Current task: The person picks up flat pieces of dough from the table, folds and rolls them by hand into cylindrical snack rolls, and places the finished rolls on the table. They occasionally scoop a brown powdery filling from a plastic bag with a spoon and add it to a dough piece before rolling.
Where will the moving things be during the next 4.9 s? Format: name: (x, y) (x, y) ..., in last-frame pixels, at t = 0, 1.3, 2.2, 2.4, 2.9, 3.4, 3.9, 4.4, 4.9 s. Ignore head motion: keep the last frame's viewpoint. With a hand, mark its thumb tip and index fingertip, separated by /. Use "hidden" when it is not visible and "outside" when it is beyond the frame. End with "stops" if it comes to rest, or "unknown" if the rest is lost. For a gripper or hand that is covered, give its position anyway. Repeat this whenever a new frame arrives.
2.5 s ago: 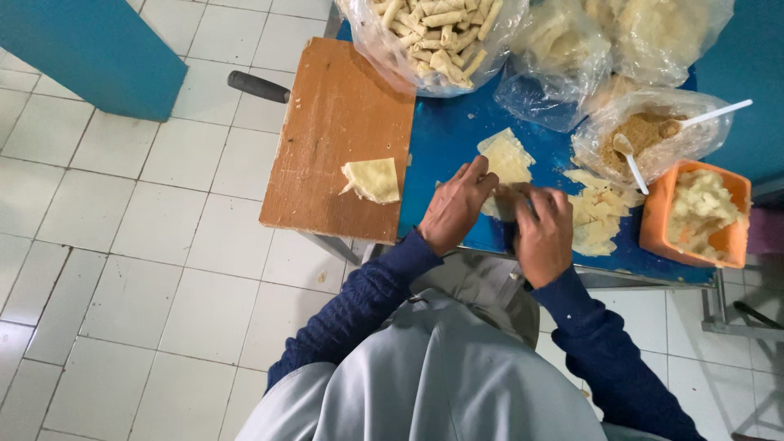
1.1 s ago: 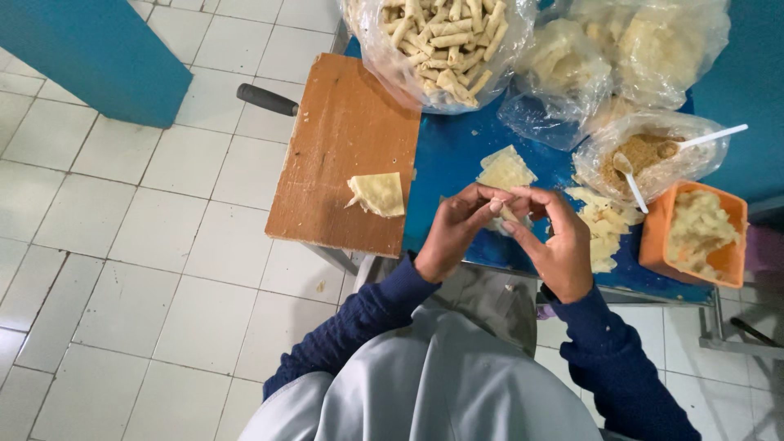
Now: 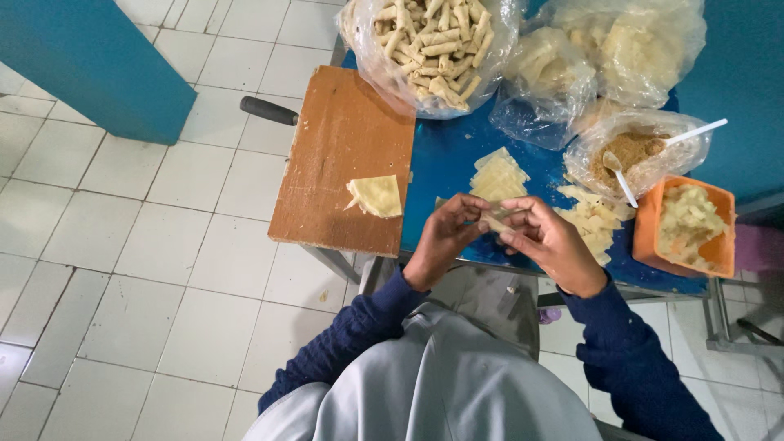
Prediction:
small white plastic spoon: (620, 178) (616, 172) (615, 160) (627, 162) (521, 214) (514, 219) (640, 151) (626, 179) (626, 179)
left hand: (488, 224)/(489, 206) (475, 217)/(467, 203) (479, 215)/(476, 201) (479, 215)/(477, 197) (477, 216)/(474, 190) (474, 214)/(478, 202) (476, 212)/(473, 207) (471, 208)/(471, 205) (491, 213)/(490, 204)
right hand: (508, 236)/(503, 211) (617, 194)/(630, 185) (624, 169)/(620, 166) (640, 179)/(636, 172) (546, 230)/(539, 218) (552, 249)/(536, 227) (637, 189)/(637, 170) (528, 223)/(533, 223) (522, 227)/(515, 214)

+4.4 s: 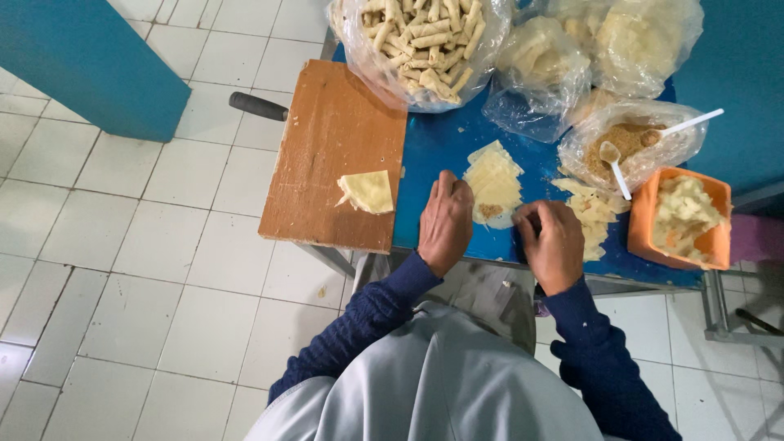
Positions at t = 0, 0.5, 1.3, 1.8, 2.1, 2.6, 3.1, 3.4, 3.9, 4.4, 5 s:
thin dough piece: (495, 203) (495, 207) (495, 201) (490, 204) (492, 203) (492, 203) (488, 204) (491, 202) (489, 202) (488, 200) (486, 165)
left hand: (463, 202)/(463, 199) (483, 207)/(481, 197) (480, 203)/(486, 200) (486, 205)/(483, 204) (491, 214)/(487, 203) (481, 211)/(486, 201) (471, 207)/(484, 200) (485, 206)/(486, 200) (478, 210)/(483, 199) (464, 236)/(481, 212) (467, 237)/(488, 217)
right hand: (519, 216)/(525, 216) (514, 220)/(507, 207) (505, 203)/(504, 196) (499, 211)/(499, 204) (500, 206)/(501, 202) (497, 204)/(499, 200) (497, 208)/(499, 201) (497, 204)/(498, 196) (497, 203)/(498, 197) (507, 211)/(492, 187) (488, 172)/(482, 140)

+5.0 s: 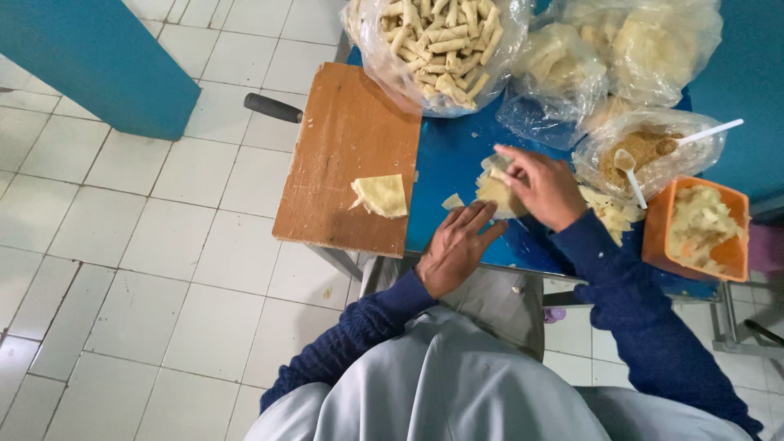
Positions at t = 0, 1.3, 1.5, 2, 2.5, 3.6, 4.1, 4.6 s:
small white plastic spoon: (631, 176) (631, 162) (630, 164) (584, 195) (529, 201) (544, 195) (666, 164) (666, 164)
left hand: (480, 242)/(502, 222) (490, 217)/(488, 199) (489, 215)/(480, 200) (489, 212)/(482, 201) (495, 201)/(495, 199) (491, 208)/(502, 189) (500, 218)/(502, 189) (501, 223)/(505, 197)
right hand: (502, 177)/(498, 145) (646, 172)/(638, 170) (643, 176)/(641, 172) (604, 215)/(600, 200) (556, 214)/(544, 206) (575, 205)/(563, 195) (612, 196)/(606, 187) (532, 222)/(527, 203)

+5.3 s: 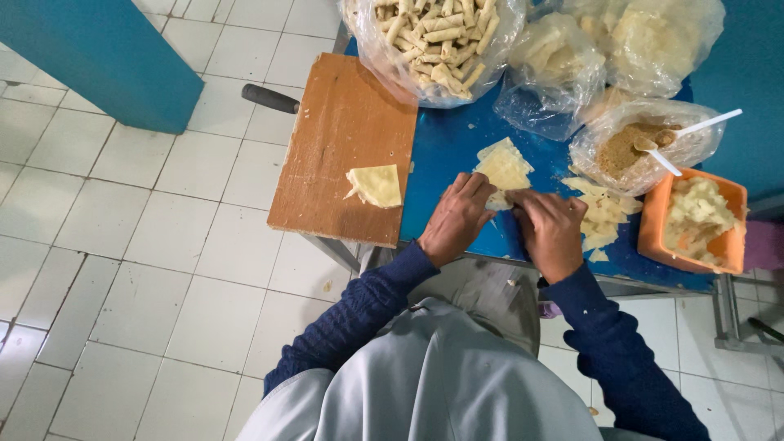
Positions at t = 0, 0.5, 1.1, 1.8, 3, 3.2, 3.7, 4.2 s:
small white plastic spoon: (657, 156) (657, 156) (657, 156) (657, 156) (646, 148) (644, 147) (648, 146) (622, 150)
thin dough piece: (500, 197) (504, 183) (499, 190) (495, 181) hidden hidden hidden hidden
left hand: (495, 217)/(496, 190) (491, 188)/(494, 186) (492, 189)/(490, 187) (479, 193)/(482, 182) (468, 198)/(480, 184) (474, 175)/(476, 163) (484, 162)/(478, 150) (490, 169)/(501, 145)
right hand: (519, 209)/(512, 196) (512, 184)/(516, 180) (502, 196)/(506, 190) (514, 196)/(503, 176) (638, 100)/(632, 101) (641, 158)/(652, 159) (669, 150)/(669, 156) (640, 154)/(631, 156)

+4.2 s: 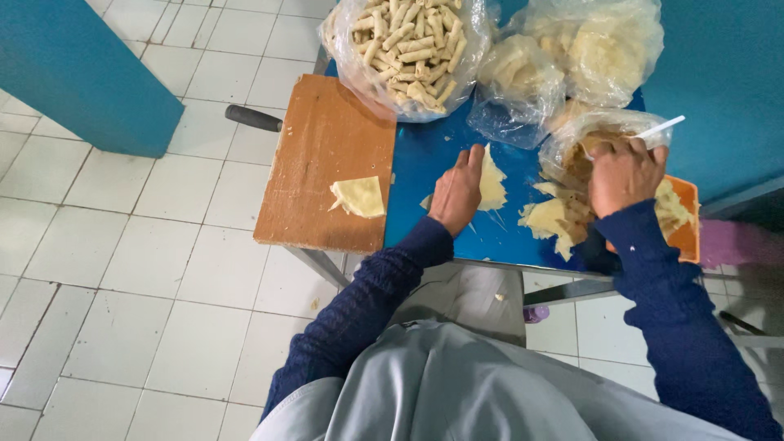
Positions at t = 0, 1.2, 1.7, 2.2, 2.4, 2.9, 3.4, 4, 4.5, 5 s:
small white plastic spoon: (589, 154) (594, 167) (486, 232) (480, 238) (529, 211) (585, 151) stops
thin dough piece: (489, 186) (472, 223) (472, 223) (472, 223) (472, 223) (472, 223) (474, 226) (475, 230) (480, 230) (472, 227)
stack of thin dough sheets: (489, 180) (470, 207) stops
left hand: (470, 177)/(478, 154) (451, 231)/(447, 202) (446, 232)/(446, 224) (454, 229)/(455, 224) (450, 232)/(454, 219) (454, 231)/(456, 217) (451, 234)/(458, 217) (465, 241)/(466, 220) (468, 247)/(467, 234) (465, 235)/(467, 229)
right hand: (606, 157)/(598, 160) (609, 180)/(608, 174) (506, 242)/(504, 233) (514, 257)/(497, 244) (553, 236)/(543, 222) (519, 236)/(518, 228) (497, 242)/(501, 242) (488, 250)/(488, 234) (487, 234)/(491, 230) (477, 236)/(478, 229)

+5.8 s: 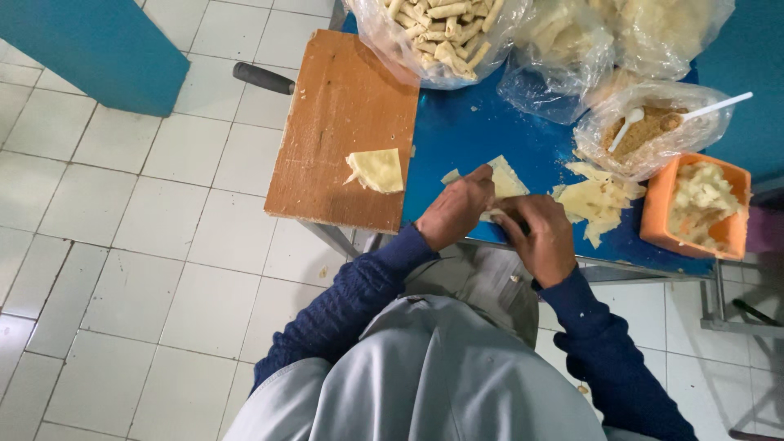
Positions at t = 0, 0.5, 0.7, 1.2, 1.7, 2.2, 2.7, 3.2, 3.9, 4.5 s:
small white plastic spoon: (625, 127) (625, 127) (625, 127) (625, 127) (626, 125) (628, 123) (620, 129) (627, 123) (621, 142) (628, 147)
thin dough piece: (495, 208) (496, 203) (497, 202) (494, 177) outside hidden hidden hidden hidden hidden
left hand: (482, 198)/(485, 200) (484, 204)/(488, 200) (485, 214)/(488, 195) (469, 236)/(489, 207) (470, 239)/(489, 220) (474, 215)/(465, 196) (475, 208)/(471, 199) (473, 209)/(471, 199) (474, 207)/(470, 204) (473, 210)/(473, 188)
right hand: (501, 217)/(502, 206) (506, 213)/(505, 203) (516, 221)/(505, 200) (512, 190)/(498, 156) (597, 22)/outside (609, 144)/(626, 138) (639, 139)/(635, 134) (630, 130)/(645, 115) (619, 160)/(631, 148) (638, 164)/(638, 152)

